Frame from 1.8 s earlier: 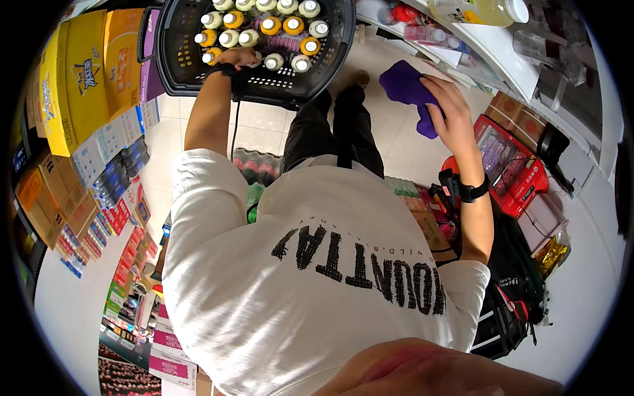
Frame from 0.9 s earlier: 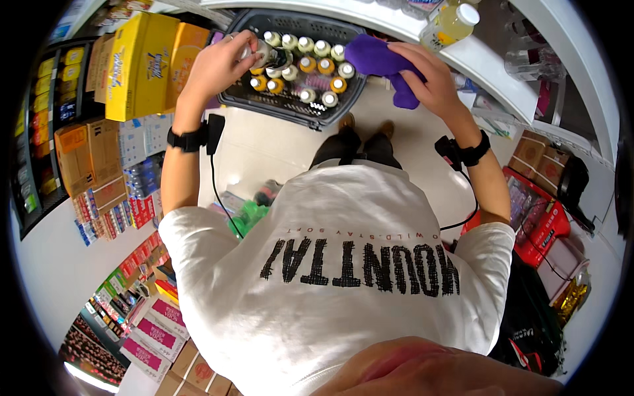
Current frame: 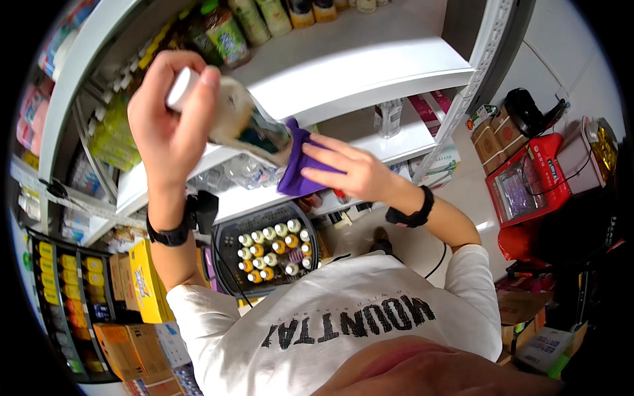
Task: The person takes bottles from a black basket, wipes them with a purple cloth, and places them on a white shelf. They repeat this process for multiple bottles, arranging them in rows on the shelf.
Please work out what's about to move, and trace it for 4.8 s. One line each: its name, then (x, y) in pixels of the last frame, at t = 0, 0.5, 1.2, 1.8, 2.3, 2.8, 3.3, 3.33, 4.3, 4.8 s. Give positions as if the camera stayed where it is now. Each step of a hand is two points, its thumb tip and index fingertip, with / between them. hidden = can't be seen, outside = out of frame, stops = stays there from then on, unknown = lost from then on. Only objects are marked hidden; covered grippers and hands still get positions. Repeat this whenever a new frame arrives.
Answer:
purple cloth: (302, 166) (426, 59) (426, 59) (425, 61) (428, 62) (415, 59) (299, 172) (296, 183) (329, 211) (320, 213)
white bottle with dark green label: (243, 121) (339, 14) (374, 1) outside outside (390, 2) stops
left hand: (213, 68)/(201, 66) outside outside outside outside outside (262, 122)/(248, 100) (247, 138)/(232, 122) (277, 262)/(276, 262) (269, 261)/(266, 257)
right hand: (328, 175)/(310, 168) (437, 68)/(426, 50) (431, 63)/(420, 49) (426, 64)/(414, 51) (426, 63)/(415, 51) (429, 62)/(417, 46) (323, 157)/(298, 158) (318, 165)/(293, 168) (330, 209)/(313, 199) (323, 210)/(304, 202)

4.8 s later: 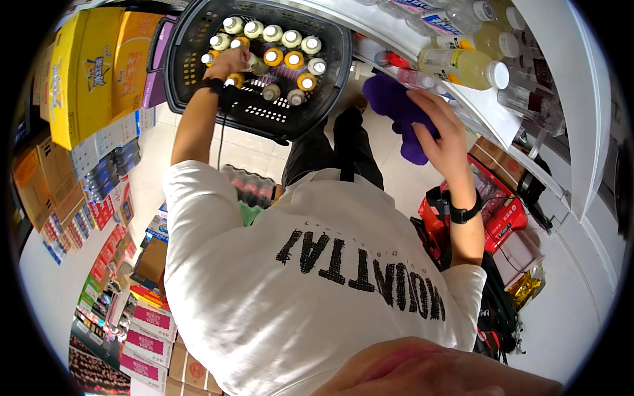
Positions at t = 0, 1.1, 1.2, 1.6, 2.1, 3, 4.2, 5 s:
purple cloth: (399, 111) (605, 270) (598, 258) (615, 231) (601, 183) (605, 180) (605, 180) (595, 170)

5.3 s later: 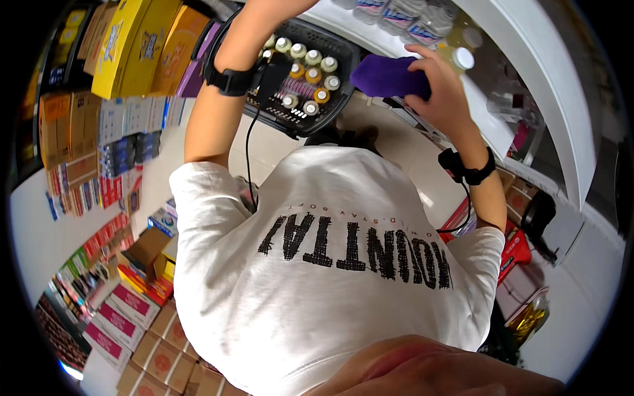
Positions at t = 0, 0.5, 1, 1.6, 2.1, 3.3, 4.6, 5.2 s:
purple cloth: (389, 77) (364, 90) (393, 109) (381, 102) outside (586, 113) (577, 106) (529, 67)
pale green drink bottle: (313, 57) (313, 57) (315, 61) (303, 55) outside hidden hidden hidden
left hand: outside (301, 63)/(298, 57) (314, 66)/(313, 55) (309, 62)/(304, 56) outside unknown
right hand: (411, 91)/(412, 67) (382, 104)/(375, 74) (406, 126)/(406, 96) (399, 117)/(391, 88) (398, 5)/outside (581, 117)/(590, 101) (576, 115)/(584, 93) (538, 93)/(539, 61)

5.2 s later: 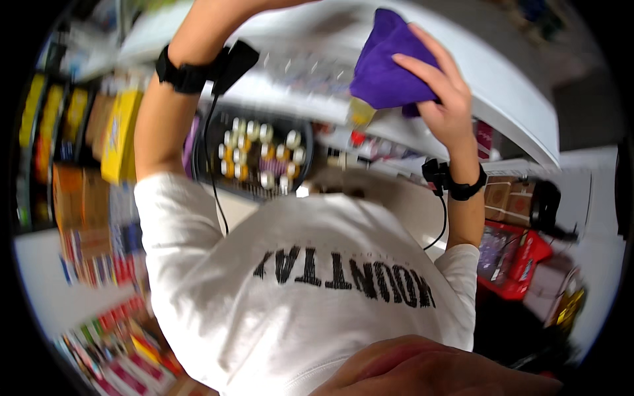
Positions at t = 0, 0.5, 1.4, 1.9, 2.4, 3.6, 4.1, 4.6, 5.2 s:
purple cloth: (391, 67) (297, 138) (314, 148) (285, 127) (342, 64) (530, 117) (529, 116) (499, 97) (290, 142)
orange bottle with dark label: (267, 150) (267, 150) (273, 150) (222, 124) outside outside outside hidden hidden
left hand: outside (245, 125)/(242, 120) (273, 150)/(275, 147) (217, 117)/(210, 109) outside unknown
right hand: (426, 85)/(397, 56) (320, 139)/(291, 133) (334, 154)/(309, 143) (312, 126)/(277, 115) (331, 67)/(314, 53) (534, 133)/(540, 107) (534, 133)/(539, 108) (513, 117)/(511, 85) (313, 146)/(283, 140)

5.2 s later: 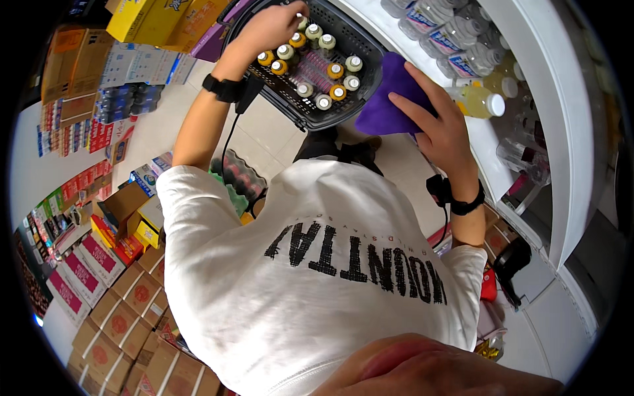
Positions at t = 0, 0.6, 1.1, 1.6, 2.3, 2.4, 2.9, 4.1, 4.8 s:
purple cloth: (393, 99) (389, 107) (386, 104) (373, 72) (589, 194) (600, 202) (604, 156) (595, 182) (595, 182)
orange bottle with dark label: (279, 66) (279, 72) (281, 66) (294, 24) hidden hidden hidden hidden hidden
left hand: (299, 19)/(304, 12) (281, 70)/(281, 70) (279, 68)/(281, 69) (275, 23)/(271, 9) unknown
right hand: (414, 117)/(392, 95) (405, 123)/(385, 93) (405, 118)/(385, 89) (403, 86)/(384, 49) (566, 181)/(597, 205) (583, 180)/(618, 204) (600, 166)/(618, 166) unknown

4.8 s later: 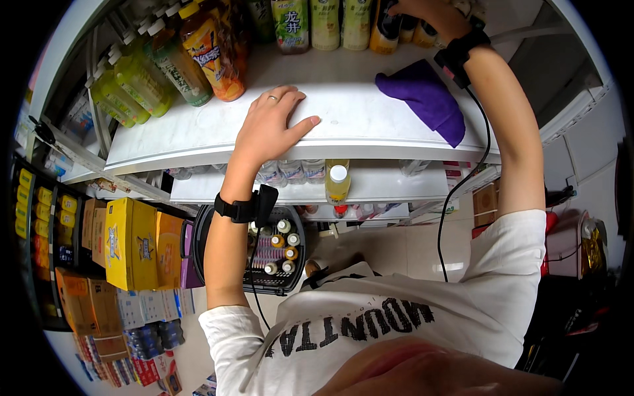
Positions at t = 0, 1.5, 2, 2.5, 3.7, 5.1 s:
purple cloth: (426, 97) (405, 92) (349, 114) (258, 215) (321, 254) (427, 199)
orange bottle with dark label: (386, 27) hidden hidden hidden hidden (502, 79)
orange bottle with dark label: (278, 241) (278, 241) (278, 241) (278, 241) (283, 243) (444, 167)
left hand: (315, 120)/(299, 98) (296, 111)/(295, 98) (308, 121)/(302, 110) (248, 204)/(241, 206) (288, 242)/(288, 239) (438, 97)/(419, 84)
right hand: (392, 7)/outside (410, 105)/(409, 86) (358, 127)/(357, 105) (282, 216)/(268, 215) (341, 263)/(325, 253) (375, 212)/(403, 199)

